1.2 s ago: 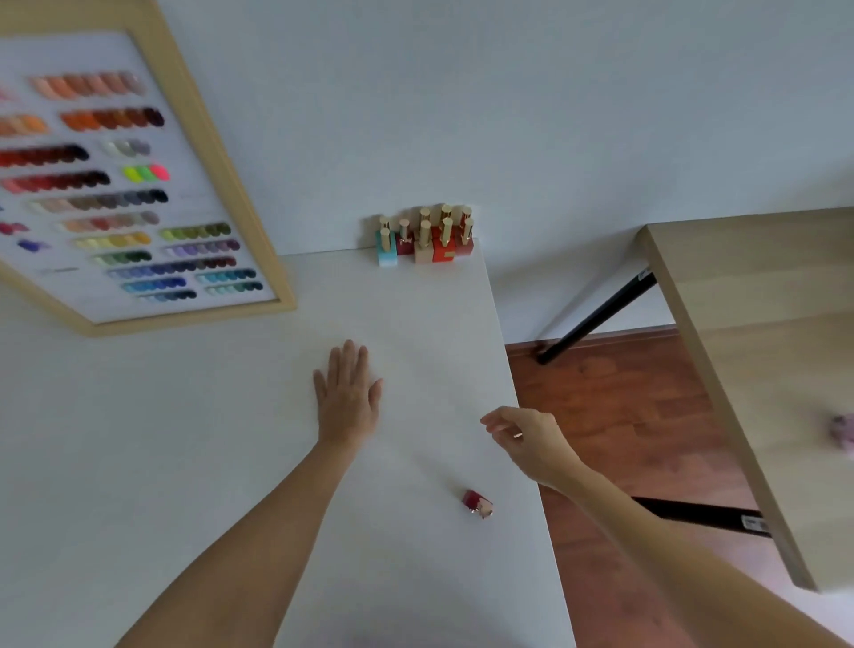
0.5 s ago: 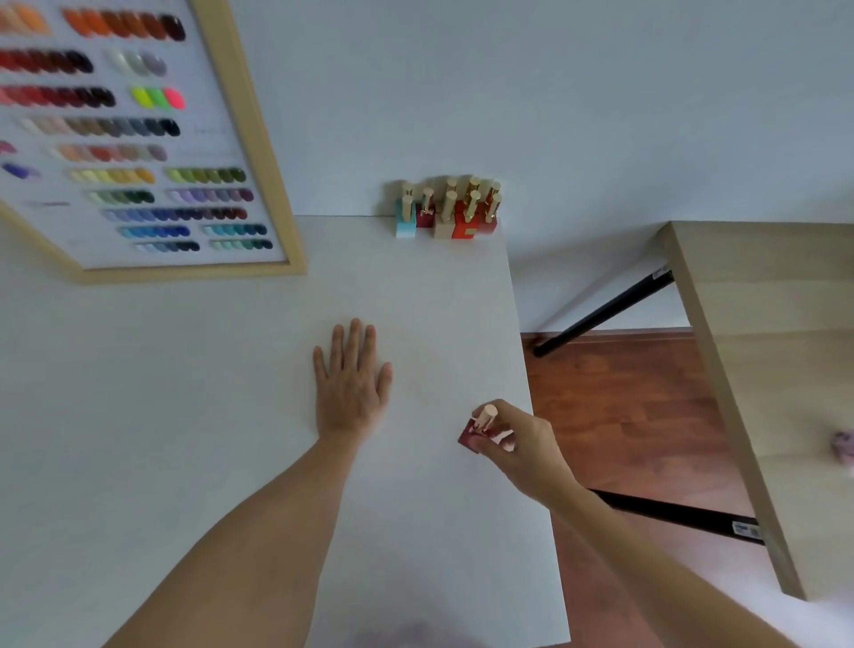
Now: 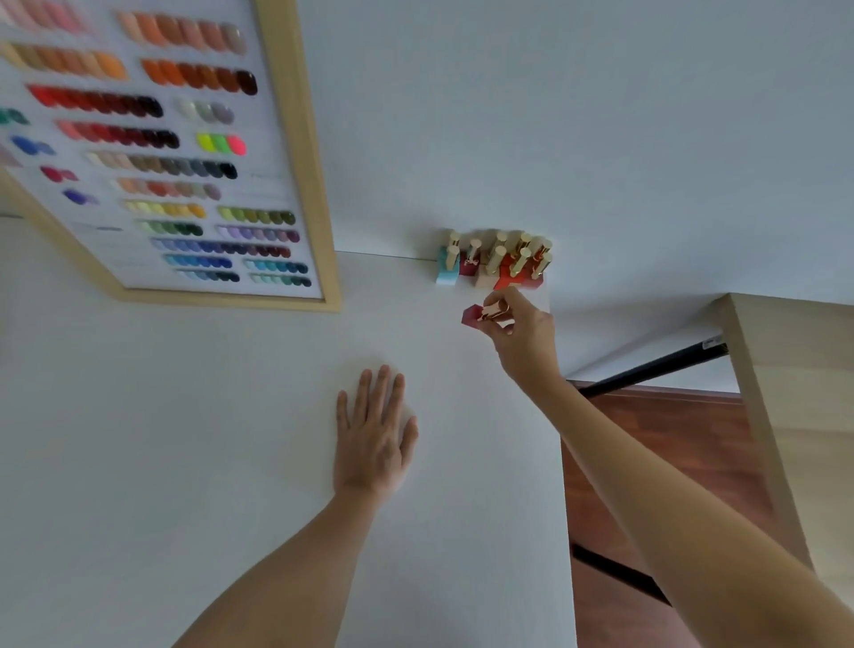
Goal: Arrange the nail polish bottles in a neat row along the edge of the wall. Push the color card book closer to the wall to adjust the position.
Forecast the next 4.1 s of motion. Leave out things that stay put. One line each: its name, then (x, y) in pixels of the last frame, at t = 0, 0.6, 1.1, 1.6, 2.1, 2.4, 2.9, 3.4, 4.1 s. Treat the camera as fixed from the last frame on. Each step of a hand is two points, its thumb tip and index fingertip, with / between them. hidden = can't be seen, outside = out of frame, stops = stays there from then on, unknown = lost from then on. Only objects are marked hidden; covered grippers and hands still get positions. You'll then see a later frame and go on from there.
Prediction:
dark red nail polish bottle: (482, 317) (465, 274) (466, 269) (472, 274) (472, 274) (472, 274) (472, 274) (472, 274) hidden
open nail color card book: hidden hidden hidden hidden outside outside outside outside (27, 223)
left hand: (408, 420)/(394, 382) (408, 419)/(394, 382) (407, 419)/(394, 380) (407, 419)/(395, 384) (325, 432)/(329, 388) outside outside outside outside
right hand: (475, 320)/(486, 310) (471, 284)/(472, 268) (480, 277)/(479, 250) (487, 317)/(492, 309) (458, 366)/(463, 367) (124, 328)/(129, 329) outside outside outside

